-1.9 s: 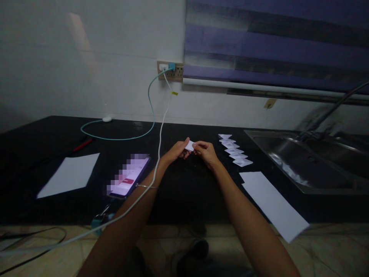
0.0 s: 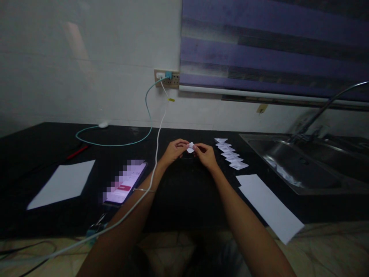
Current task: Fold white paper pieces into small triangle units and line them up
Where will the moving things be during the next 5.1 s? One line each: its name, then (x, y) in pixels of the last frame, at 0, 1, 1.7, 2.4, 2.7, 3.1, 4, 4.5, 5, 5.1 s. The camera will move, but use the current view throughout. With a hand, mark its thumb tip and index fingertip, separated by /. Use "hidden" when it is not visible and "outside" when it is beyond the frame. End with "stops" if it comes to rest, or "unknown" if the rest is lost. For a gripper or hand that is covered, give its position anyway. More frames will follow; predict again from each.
left hand: (190, 146)/(189, 146) (190, 144)/(190, 148) (192, 147)/(190, 155) (189, 141)/(189, 148) (186, 137)/(187, 142) (194, 144)/(192, 143) (192, 142)/(191, 152) (190, 141)/(190, 155) (189, 147)/(189, 152) (190, 147)/(190, 153)
right hand: (193, 146)/(191, 147) (194, 146)/(193, 146) (190, 151)/(191, 149) (194, 143)/(193, 143) (196, 141)/(198, 142) (199, 141)/(200, 142) (196, 142)/(198, 142) (192, 148)/(194, 146) stops

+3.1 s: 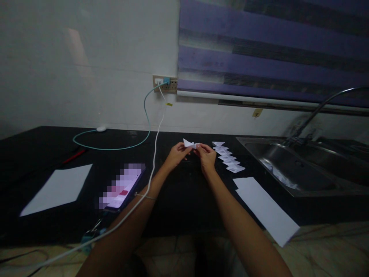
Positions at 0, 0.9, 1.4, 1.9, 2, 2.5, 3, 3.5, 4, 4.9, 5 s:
small folded white paper unit: (190, 145) (187, 146) (188, 152) (190, 153) (190, 152) (189, 154) (197, 157) (226, 171) (238, 175) stops
left hand: (191, 147)/(190, 147) (189, 145)/(188, 155) (187, 145)/(188, 159) (187, 150)/(186, 156) (187, 151)/(187, 156) (188, 150)/(188, 159) (197, 156)/(197, 164) (206, 162)/(204, 168) (203, 166)/(203, 171) stops
right hand: (196, 145)/(198, 145) (194, 145)/(196, 145) (189, 151)/(191, 150) (192, 153)/(192, 150) (191, 153)/(190, 150) (191, 155)/(189, 154) (202, 157)/(201, 158) (231, 172)/(226, 173) (247, 177)/(240, 174) (256, 205)/(259, 217) (257, 206)/(259, 216)

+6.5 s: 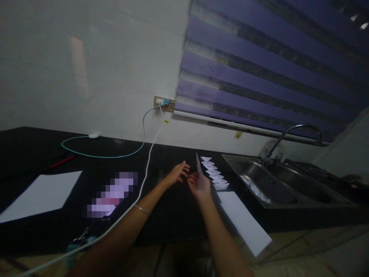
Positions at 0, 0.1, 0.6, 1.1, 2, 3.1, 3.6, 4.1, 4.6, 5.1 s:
white rectangular paper piece: (199, 168) (202, 174) (180, 170) (183, 165) (184, 172) (181, 166) stops
left hand: (185, 161)/(189, 168) (185, 160)/(188, 166) (182, 161)/(182, 163) (180, 160)/(182, 158) (186, 169)/(185, 174) (183, 164)/(182, 165) (182, 166)/(180, 170) (180, 168)/(177, 173) (181, 175)/(180, 173) (181, 168)/(178, 176)
right hand: (197, 171)/(198, 176) (197, 170)/(198, 175) (184, 168)/(186, 167) (190, 166)/(191, 164) (193, 162)/(191, 160) (186, 166)/(186, 172) (187, 165)/(187, 172) (183, 170)/(183, 166) stops

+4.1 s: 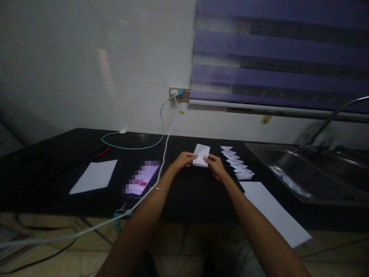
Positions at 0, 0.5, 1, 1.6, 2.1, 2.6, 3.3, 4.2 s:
left hand: (199, 156)/(196, 161) (200, 163)/(199, 161) (200, 156)/(198, 164) (197, 150)/(194, 164) (198, 153)/(198, 157) (196, 157)/(199, 157) (194, 151)/(199, 151) (201, 156)/(197, 161)

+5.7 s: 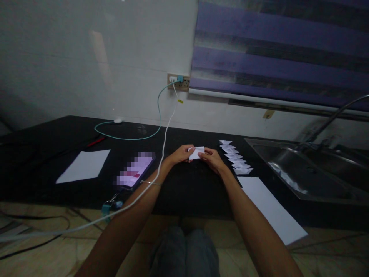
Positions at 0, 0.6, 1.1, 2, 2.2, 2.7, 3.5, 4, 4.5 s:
left hand: (198, 149)/(194, 154) (198, 149)/(193, 160) (200, 151)/(191, 161) (199, 151)/(195, 157) (198, 149)/(195, 156) (198, 149)/(194, 157) (198, 149)/(188, 161) (197, 148)/(187, 157) (196, 148)/(191, 153)
right hand: (199, 154)/(197, 151) (198, 150)/(198, 154) (204, 147)/(204, 151) (200, 150)/(200, 149) (199, 150)/(199, 150) (200, 150)/(201, 150) (200, 150)/(200, 150) (201, 149)/(202, 149) (197, 151)/(203, 138)

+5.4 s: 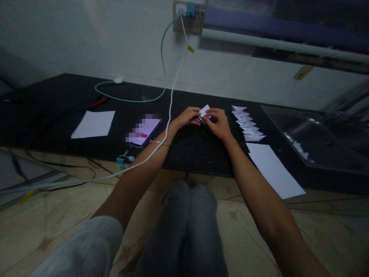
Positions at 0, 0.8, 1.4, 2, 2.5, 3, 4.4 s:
white rectangular paper piece: (205, 112) (210, 116) (210, 117) (212, 111) (213, 111) (207, 101) (210, 110)
left hand: (202, 115)/(205, 116) (210, 113)/(210, 121) (211, 115)/(207, 124) (209, 109)/(204, 121) (207, 109)/(204, 120) (201, 101)/(200, 114) (206, 109)/(201, 114)
right hand: (203, 118)/(204, 118) (211, 110)/(212, 113) (213, 110)/(214, 112) (211, 109)/(219, 106) (212, 110)/(218, 107) (214, 108)/(212, 113) (210, 110)/(211, 115)

